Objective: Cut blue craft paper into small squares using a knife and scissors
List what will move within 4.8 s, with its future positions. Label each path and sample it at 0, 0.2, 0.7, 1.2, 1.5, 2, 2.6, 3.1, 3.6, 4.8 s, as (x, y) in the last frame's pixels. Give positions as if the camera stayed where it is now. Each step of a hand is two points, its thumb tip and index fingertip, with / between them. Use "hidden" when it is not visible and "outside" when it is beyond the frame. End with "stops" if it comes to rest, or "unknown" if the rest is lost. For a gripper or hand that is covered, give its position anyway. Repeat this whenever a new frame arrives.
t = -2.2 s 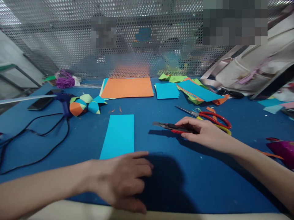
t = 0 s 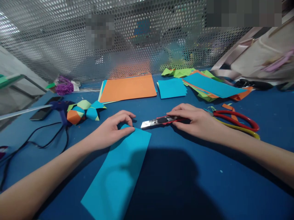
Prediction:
folded blue paper sheet: (119, 168) (121, 168) (123, 168) (126, 168) (129, 179) stops
red and black utility knife: (164, 121) (166, 121) (166, 119) (170, 125) (171, 127) (172, 128) (172, 129) (172, 129) (172, 130) (177, 135)
left hand: (135, 127)/(130, 129) (137, 128)/(132, 130) (141, 129)/(137, 130) (141, 136)/(143, 127) (145, 186)/(150, 152) (143, 164)/(147, 153) (143, 160)/(151, 143) (143, 160)/(151, 143) (145, 161)/(150, 143) (146, 162)/(150, 142)
right hand: (174, 121)/(164, 117) (175, 121)/(165, 118) (176, 119)/(166, 115) (180, 123)/(169, 121) (180, 126)/(169, 123) (181, 128)/(170, 124) (181, 128)/(170, 124) (182, 129)/(170, 126) (182, 130)/(171, 127) (186, 137)/(174, 132)

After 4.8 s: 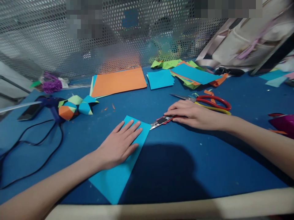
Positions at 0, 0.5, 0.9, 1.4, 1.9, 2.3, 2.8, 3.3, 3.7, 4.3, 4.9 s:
red and black utility knife: (165, 120) (166, 122) (169, 126) (169, 128) (168, 130) (166, 134) (164, 137) (162, 140) (161, 143) (160, 148) (159, 149)
right hand: (172, 119)/(163, 118) (175, 121)/(165, 119) (179, 128)/(168, 124) (180, 131)/(168, 127) (178, 132)/(167, 128) (176, 137)/(165, 132) (175, 140)/(163, 136) (174, 142)/(162, 139) (173, 146)/(161, 142) (173, 151)/(158, 147) (172, 150)/(159, 146)

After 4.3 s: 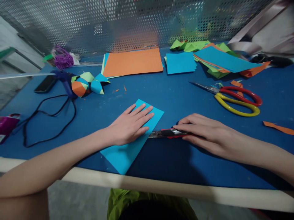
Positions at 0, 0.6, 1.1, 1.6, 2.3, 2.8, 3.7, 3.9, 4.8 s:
folded blue paper sheet: (133, 142) (133, 142) (138, 127) (136, 121) (132, 121) (132, 121) (130, 117) (130, 116) (129, 125)
red and black utility knife: (171, 133) (171, 134) (174, 126) (180, 116) (185, 102) (185, 103) (135, 81) (132, 83) (132, 66)
left hand: (148, 128)/(153, 114) (142, 137)/(144, 131) (137, 160)/(145, 136) (136, 138)/(137, 116) (141, 108)/(135, 92) (139, 101)/(137, 97) (155, 145)/(148, 130) (156, 149)/(149, 129) (130, 102)/(128, 102)
right hand: (186, 137)/(170, 132) (184, 136)/(170, 131) (187, 128)/(173, 123) (190, 119)/(178, 113) (194, 106)/(187, 101) (192, 106)/(185, 101) (142, 90)/(141, 88) (139, 92)/(139, 89) (132, 91)/(136, 85)

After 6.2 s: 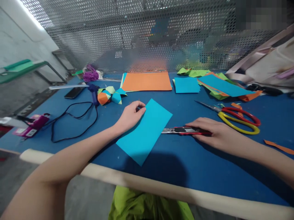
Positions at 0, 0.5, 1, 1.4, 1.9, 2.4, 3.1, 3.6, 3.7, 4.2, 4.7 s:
folded blue paper sheet: (146, 131) (144, 136) (146, 135) (145, 136) (144, 136) (139, 138) (138, 137) (137, 138) (137, 138) (142, 142) (145, 135)
red and black utility knife: (184, 131) (183, 132) (198, 120) (196, 116) (196, 117) (193, 121) (191, 126) (184, 134) (182, 136) (180, 142) (178, 143)
left hand: (144, 108)/(145, 107) (153, 125)/(158, 119) (153, 126)/(156, 116) (153, 126)/(156, 116) (153, 126)/(155, 115) (153, 123)/(156, 113) (152, 113)/(149, 115) (150, 110)/(147, 113) (149, 110)/(147, 113) (152, 131)/(159, 127) (144, 162)/(154, 143)
right hand: (194, 133)/(183, 128) (191, 135)/(180, 129) (209, 124)/(198, 117) (206, 120)/(198, 114) (206, 122)/(198, 115) (203, 124)/(193, 118) (202, 130)/(192, 123) (198, 136)/(184, 130) (196, 138)/(182, 132) (191, 144)/(182, 139) (188, 146)/(178, 140)

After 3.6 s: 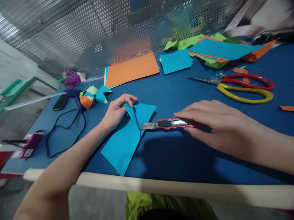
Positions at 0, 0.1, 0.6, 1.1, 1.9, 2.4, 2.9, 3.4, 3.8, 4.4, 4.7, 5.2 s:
folded blue paper sheet: (127, 137) (128, 137) (129, 142) (133, 133) (132, 134) (124, 143) (129, 131) (132, 130) stops
red and black utility knife: (172, 124) (171, 127) (172, 133) (169, 135) (169, 136) (169, 136) (170, 120) (174, 121) (174, 123) (171, 126) stops
left hand: (133, 105)/(131, 108) (133, 105)/(132, 109) (136, 128)/(145, 121) (137, 162)/(146, 139) (137, 169)/(146, 141) (117, 170)/(126, 161) (127, 159)/(132, 155) (139, 148)/(145, 127) (143, 155)/(149, 129) stops
right hand: (188, 124)/(172, 119) (187, 126)/(171, 122) (184, 133)/(173, 129) (180, 137)/(169, 131) (178, 138)/(169, 133) (179, 139)/(170, 132) (176, 123)/(169, 117) (179, 124)/(171, 117) (179, 126)/(172, 120) (178, 128)/(169, 122) stops

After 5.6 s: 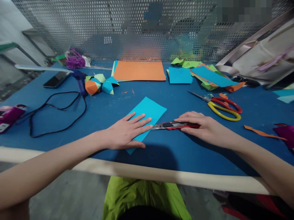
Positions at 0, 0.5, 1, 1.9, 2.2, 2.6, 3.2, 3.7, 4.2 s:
red and black utility knife: (173, 126) (173, 127) (172, 129) (171, 132) (170, 133) (168, 134) (167, 132) (166, 135) (165, 138)
right hand: (180, 128)/(172, 122) (180, 129)/(171, 124) (179, 131)/(170, 127) (179, 135)/(170, 130) (178, 136)/(169, 131) (177, 136)/(167, 132) (176, 134)/(166, 130) (174, 136)/(165, 132) (174, 139)/(163, 135)

